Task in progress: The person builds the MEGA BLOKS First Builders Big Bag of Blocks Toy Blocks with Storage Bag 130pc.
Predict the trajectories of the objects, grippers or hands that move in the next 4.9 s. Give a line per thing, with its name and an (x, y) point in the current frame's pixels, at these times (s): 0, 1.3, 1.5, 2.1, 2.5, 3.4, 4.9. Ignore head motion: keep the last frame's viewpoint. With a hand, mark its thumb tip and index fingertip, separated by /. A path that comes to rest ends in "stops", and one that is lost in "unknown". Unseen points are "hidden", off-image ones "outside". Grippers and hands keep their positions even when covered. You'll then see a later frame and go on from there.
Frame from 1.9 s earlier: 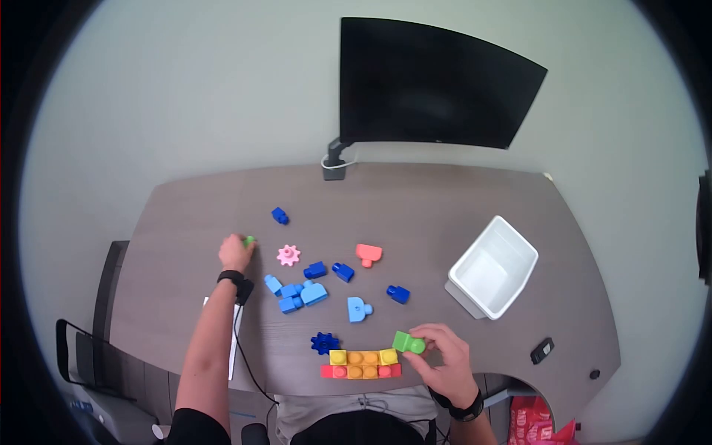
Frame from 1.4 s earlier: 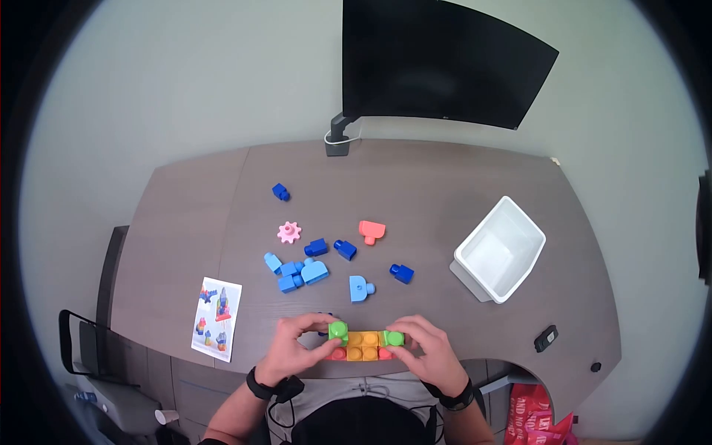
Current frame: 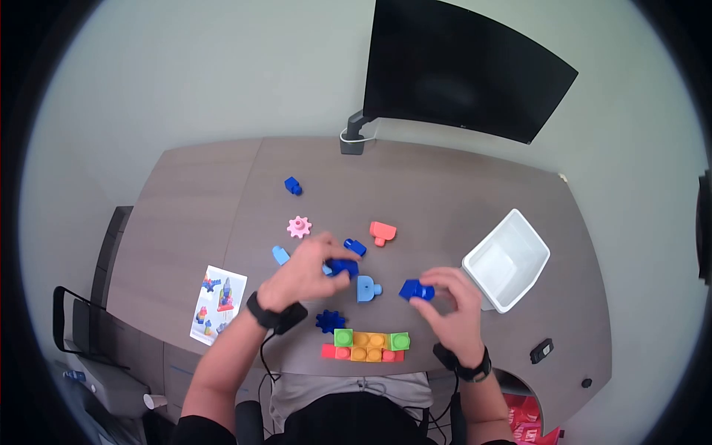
dark blue single-stud block: (344, 268) hidden hidden (362, 339) (362, 339) (362, 339) hidden
dark blue single-stud block: (417, 290) (383, 343) (385, 342) (381, 340) (381, 340) (381, 340) hidden
dark blue single-stud block: (355, 247) (355, 247) (355, 247) (355, 247) (365, 258) (462, 307) (383, 340)
dark blue single-stud block: (293, 186) (293, 186) (293, 186) (293, 186) (293, 186) hidden (361, 334)
left hand: (344, 279)/(354, 257) (361, 347)/(365, 338) (362, 347)/(368, 333) (342, 247)/(344, 231) (352, 262)/(367, 246) (288, 196)/(289, 193) (356, 351)/(362, 327)
right hand: (413, 299)/(422, 278) (379, 350)/(384, 337) (379, 351)/(385, 336) (406, 332)/(411, 300) (408, 287)/(415, 267) (453, 311)/(466, 294) (380, 355)/(384, 324)

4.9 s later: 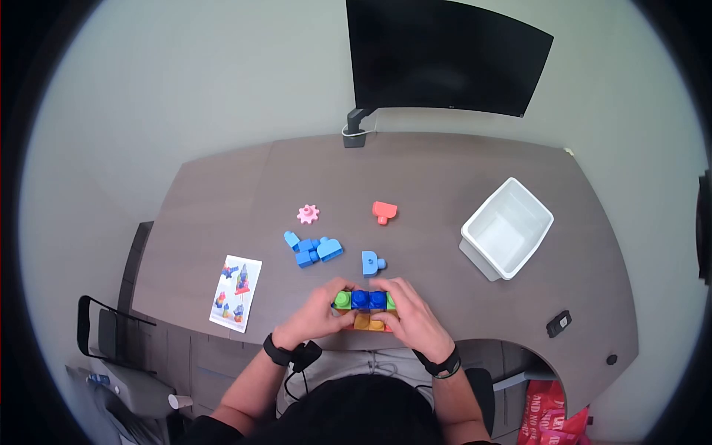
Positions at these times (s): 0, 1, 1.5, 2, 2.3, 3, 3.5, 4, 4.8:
dark blue single-stud block: (378, 300) (377, 282) (377, 282) (377, 282) (377, 282) (377, 282) hidden hidden hidden
dark blue single-stud block: (360, 299) (360, 282) (360, 282) (360, 282) (360, 282) (360, 282) hidden hidden hidden
medium blue single-stud block: (308, 246) (308, 246) (313, 245) (305, 231) (329, 223) (351, 256) (359, 277) stops
medium blue single-stud block: (306, 258) (306, 258) (311, 256) (305, 244) (332, 243) (385, 258) (379, 278) stops
light blue wide rounded block: (329, 249) (329, 249) (329, 249) (329, 249) (329, 249) (329, 249) (329, 249) (329, 247) (361, 241)
left hand: (354, 314)/(360, 291) (351, 303)/(346, 274) (307, 266)/(309, 239) (308, 255)/(301, 221) (337, 256)/(330, 200) (350, 266)/(349, 240) (356, 288)/(357, 262) (332, 260)/(321, 236) (316, 242)/(308, 205)
right hand: (376, 315)/(376, 282) (390, 298)/(398, 272) (438, 298)/(454, 276) (431, 280)/(443, 261) (347, 278)/(350, 234) (381, 270)/(390, 239) (373, 290)/(377, 262) (411, 255)/(415, 239) (374, 254)/(378, 230)

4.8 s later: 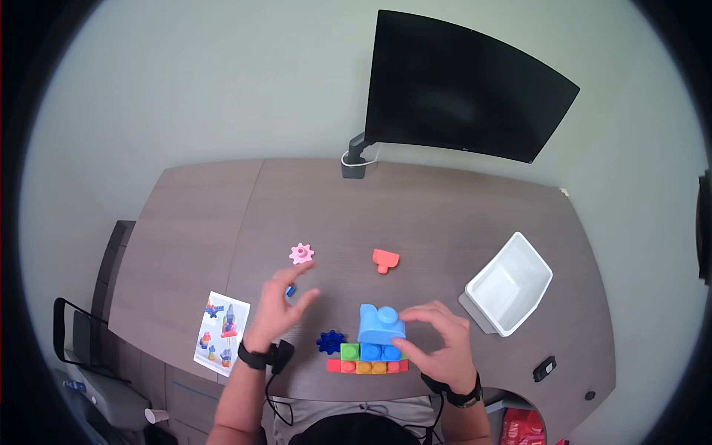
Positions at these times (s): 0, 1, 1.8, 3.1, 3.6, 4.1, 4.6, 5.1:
light blue wide rounded block: (380, 325) (385, 346) (377, 347) stops
light blue single-stud block: (290, 290) (363, 330) (389, 344) stops
coral rounded block: (385, 260) (385, 260) (385, 260) (390, 261) (398, 263) (482, 303) (389, 369) (391, 368)
pink gear: (301, 254) (301, 254) (301, 254) (363, 262) (380, 263) (474, 323) (388, 382) (392, 380)
left hand: (319, 303)/(311, 261) (371, 348)/(363, 320) (352, 317)/(350, 294) (353, 269)/(356, 250) (370, 269)/(371, 252) (341, 292)/(345, 276) (375, 313)/(376, 296) (382, 318)/(394, 290)
right hand: (394, 339)/(402, 316) (393, 361)/(398, 342) (398, 291)/(401, 262) (383, 285)/(390, 241) (384, 294)/(403, 239) (462, 327)/(486, 301) (397, 383)/(406, 362) (409, 383)/(405, 360)

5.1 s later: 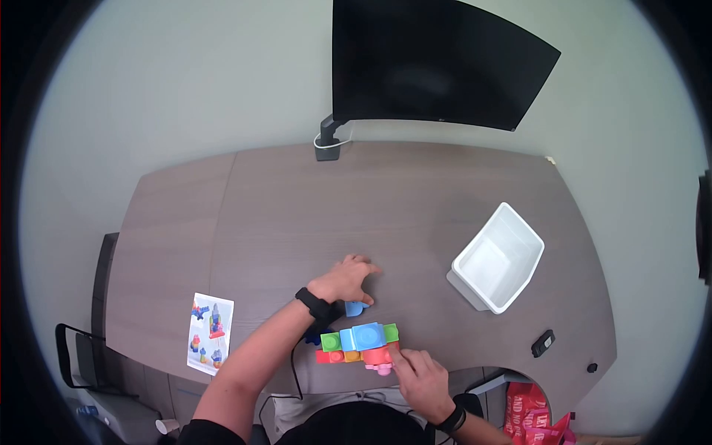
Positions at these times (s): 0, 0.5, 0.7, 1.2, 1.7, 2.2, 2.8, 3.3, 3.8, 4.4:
light blue rounded block with axle hole: (355, 308) (355, 306) (340, 304) (305, 316) (277, 336) (274, 339) (253, 370) (272, 371) (281, 371) (318, 374)
dark blue gear: (315, 337) (315, 337) (315, 337) (310, 333) (286, 338) (258, 342) (268, 369) (289, 368) (293, 373) (328, 390)
left hand: (367, 303)/(378, 272) (362, 304)/(371, 283) (347, 298)/(352, 281) (308, 333)/(315, 307) (282, 353)/(280, 327) (285, 355)/(261, 327) (269, 386)/(248, 357) (289, 387)/(270, 360) (293, 382)/(277, 362) (317, 390)/(295, 351)
right hand: (399, 370)/(392, 347) (386, 374)/(380, 348) (389, 370)/(387, 345) (334, 405)/(329, 387) (292, 356)/(281, 321) (270, 348)/(275, 339) (270, 375)/(273, 347) (296, 387)/(295, 352) (298, 394)/(296, 360) (328, 395)/(334, 387)

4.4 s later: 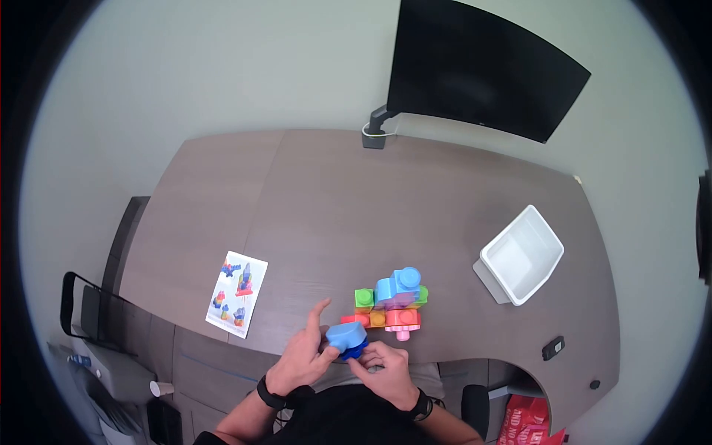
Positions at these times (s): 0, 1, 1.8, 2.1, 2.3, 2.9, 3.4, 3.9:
light blue rounded block with axle hole: (346, 335) (373, 319) stops
dark blue gear: (354, 350) (373, 331) stops
left hand: (346, 347)/(328, 308) (366, 338)/(368, 318) (377, 344)/(382, 315) (377, 339)/(381, 315) (378, 338)/(382, 314) (359, 354)/(362, 326) (354, 394)/(354, 376) (362, 413)/(361, 398)
right hand: (351, 358)/(359, 350) (374, 338)/(367, 338) (395, 346)/(401, 327) (411, 335)/(414, 306) (413, 334)/(415, 304) (396, 343)/(408, 328) (394, 381)/(396, 370) (398, 404)/(399, 393)

